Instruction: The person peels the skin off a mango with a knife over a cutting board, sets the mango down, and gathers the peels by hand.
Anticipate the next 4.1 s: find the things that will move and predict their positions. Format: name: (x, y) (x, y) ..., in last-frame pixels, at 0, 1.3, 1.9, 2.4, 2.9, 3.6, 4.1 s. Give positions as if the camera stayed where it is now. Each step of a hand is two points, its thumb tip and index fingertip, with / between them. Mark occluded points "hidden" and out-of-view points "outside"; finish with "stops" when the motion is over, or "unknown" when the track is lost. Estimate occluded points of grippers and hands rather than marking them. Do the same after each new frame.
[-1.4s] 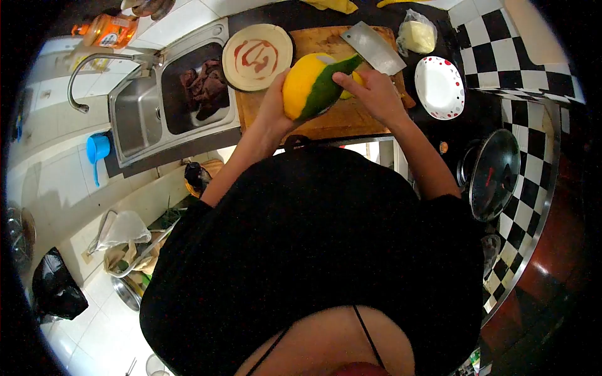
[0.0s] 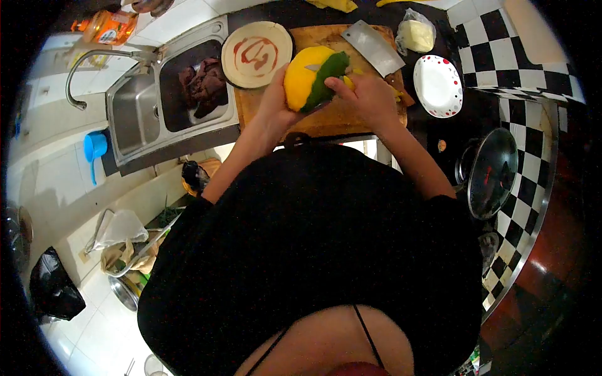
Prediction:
large mango: (312, 80) (307, 67) (308, 64) (293, 55) (281, 69) (306, 77) (322, 77)
small yellow-handled knife: (342, 78) (330, 85) (323, 93) (316, 111) (362, 84) (342, 79) (342, 114)
left hand: (292, 65)/(316, 64) (285, 60)/(311, 52) (282, 58)/(307, 52) (270, 54)/(294, 47) (259, 64)/(283, 56) (283, 67)/(306, 62) (290, 56)/(310, 50)
right hand: (326, 87)/(347, 93) (306, 101)/(334, 86) (305, 102)/(323, 83) (308, 112)/(324, 98) (378, 69)/(363, 85) (333, 80)/(329, 77) (344, 82)/(328, 84)

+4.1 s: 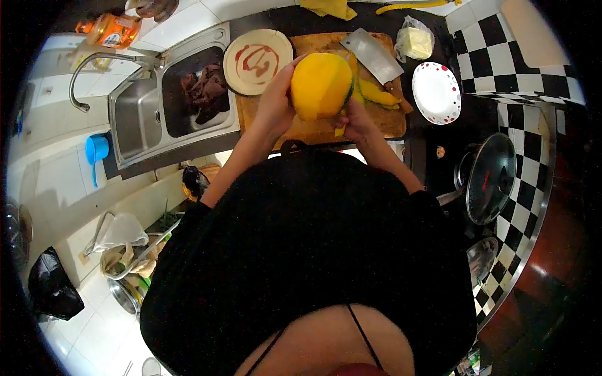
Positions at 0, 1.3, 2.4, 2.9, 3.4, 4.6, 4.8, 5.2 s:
large mango: (322, 86) (296, 90) hidden (302, 91) (311, 89) (320, 84) stops
small yellow-handled knife: (341, 122) (341, 62) (340, 67) (336, 73) (345, 70) (348, 78) (347, 83) (345, 88)
left hand: (291, 65)/(310, 58) (256, 86)/(287, 72) unknown
right hand: (343, 90)/(328, 93) (349, 65)/(340, 67) (326, 82)/(350, 83) (323, 84)/(350, 92) (331, 82)/(356, 87) (329, 88)/(356, 91) (329, 89)/(355, 93) (326, 96)/(355, 98)

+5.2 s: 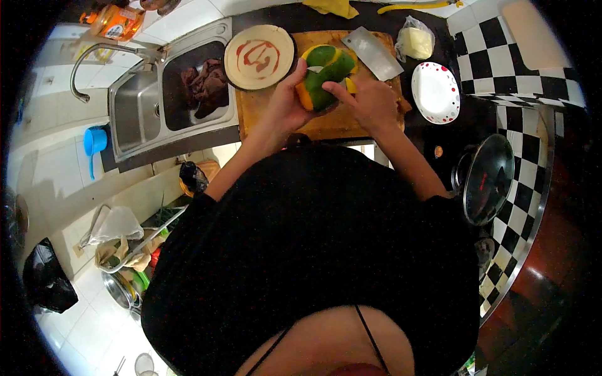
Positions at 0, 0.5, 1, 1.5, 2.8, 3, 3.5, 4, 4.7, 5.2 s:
large mango: (322, 78) (319, 82) (321, 79) (319, 72) (324, 72) (310, 67) (309, 74) (319, 80) (319, 86) (319, 87)
small yellow-handled knife: (345, 82) (349, 81) (345, 85) (346, 74) (346, 94) (367, 88) (367, 58) (348, 59) (347, 72) (345, 78)
left hand: (300, 59)/(328, 63) (305, 59)/(325, 59) (309, 58)/(325, 57) (305, 51)/(322, 51) (312, 52)/(329, 55) (293, 46)/(314, 45) (298, 62)/(308, 56) (317, 78)/(314, 55) (315, 81)/(317, 63) (317, 76)/(321, 65)
right hand: (326, 89)/(355, 93) (331, 93)/(349, 85) (324, 98)/(348, 89) (326, 87)/(350, 81) (331, 102)/(355, 99) (346, 95)/(361, 103) (368, 57)/(366, 75) (331, 73)/(354, 69) (328, 78)/(350, 85) (328, 86)/(351, 91)

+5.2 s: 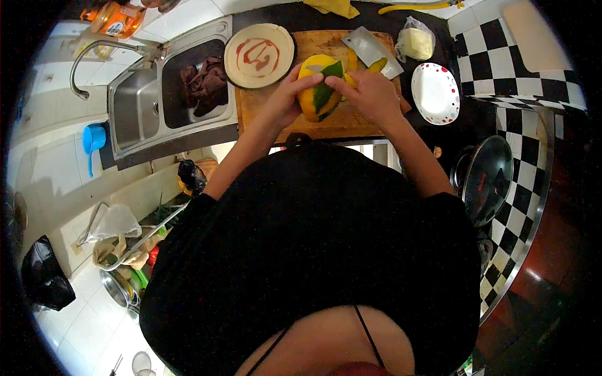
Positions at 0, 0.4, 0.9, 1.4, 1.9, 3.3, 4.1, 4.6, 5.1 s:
large mango: (319, 86) (316, 80) (314, 82) (315, 80) (315, 78) (304, 78) (313, 67) (317, 61) (306, 76)
small yellow-handled knife: (344, 77) (350, 58) (348, 66) (344, 74) (337, 82) (340, 64) (345, 80) (360, 68) (350, 54)
left hand: (317, 75)/(321, 64) (294, 57)/(323, 57) (292, 59)/(319, 61) (294, 58)/(321, 59) (291, 56)/(320, 58) (275, 59)/(307, 56) (283, 50)/(311, 47) (305, 51)/(316, 45) (271, 55)/(314, 56)
right hand: (328, 85)/(350, 90) (337, 64)/(345, 79) (330, 74)/(341, 83) (328, 77)/(345, 88) (321, 89)/(343, 92) (322, 71)/(344, 78) (325, 91)/(327, 71) (327, 86)/(349, 53) (353, 56)/(347, 59)

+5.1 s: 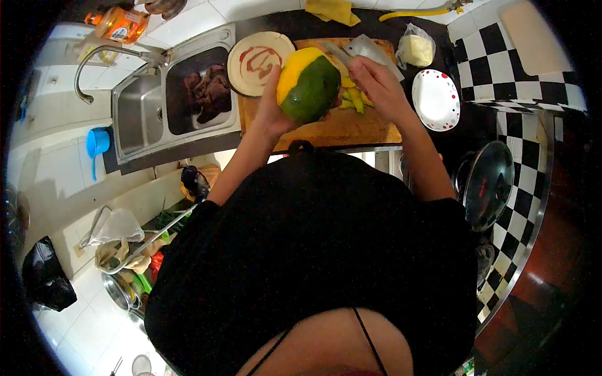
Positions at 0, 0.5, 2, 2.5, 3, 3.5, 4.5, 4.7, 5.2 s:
small yellow-handled knife: (351, 63) (339, 64) (348, 70) (346, 80) (346, 87) (342, 92) (342, 82) (347, 86) (342, 96)
left hand: (274, 64)/(316, 65) (275, 67)/(319, 70) (288, 66)/(318, 67) (288, 67)/(318, 68) (295, 69)/(323, 70) (296, 67)/(323, 70) (296, 63)/(318, 63) (299, 65)/(319, 64) (305, 71)/(324, 71)
right hand: (353, 65)/(348, 68) (326, 80)/(343, 76) (326, 82)/(348, 71) (327, 86)/(348, 88) (328, 94)/(353, 88) (322, 103)/(353, 98) (339, 89)/(352, 89) (330, 97)/(353, 89) (328, 107)/(354, 99)

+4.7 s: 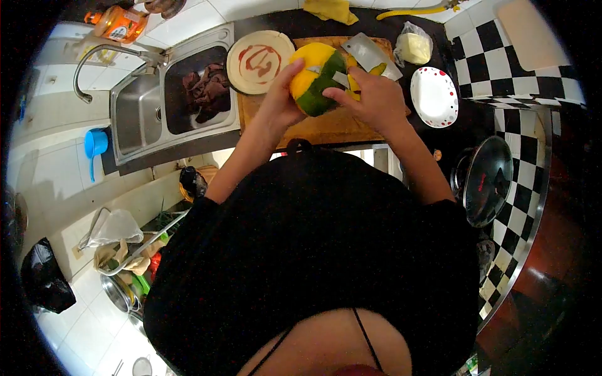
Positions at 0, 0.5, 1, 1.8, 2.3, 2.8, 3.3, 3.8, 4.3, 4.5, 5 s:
large mango: (316, 79) (319, 84) (323, 77) (323, 76) (321, 71) (321, 68) (318, 63) (317, 56) (300, 43) (298, 40) (302, 46)
small yellow-handled knife: (347, 81) (342, 91) (343, 90) (352, 82) (349, 87) (342, 96) (341, 95) (343, 97) (358, 93) (372, 84) (341, 67)
left hand: (300, 61)/(320, 60) (306, 67)/(324, 67) (309, 59)/(327, 60) (311, 58)/(330, 57) (308, 54)/(323, 52) (311, 55)/(325, 56) (307, 52)/(324, 49) (306, 41)/(322, 43) (285, 29)/(300, 29) (278, 27)/(294, 22) (290, 33)/(301, 30)
right hand: (331, 92)/(354, 84) (329, 102)/(355, 95) (326, 102)/(355, 94) (340, 96)/(365, 86) (329, 103)/(356, 80) (335, 104)/(353, 93) (335, 101)/(353, 92) (337, 104)/(354, 95) (351, 101)/(361, 89) (370, 90)/(379, 80) (323, 78)/(347, 64)

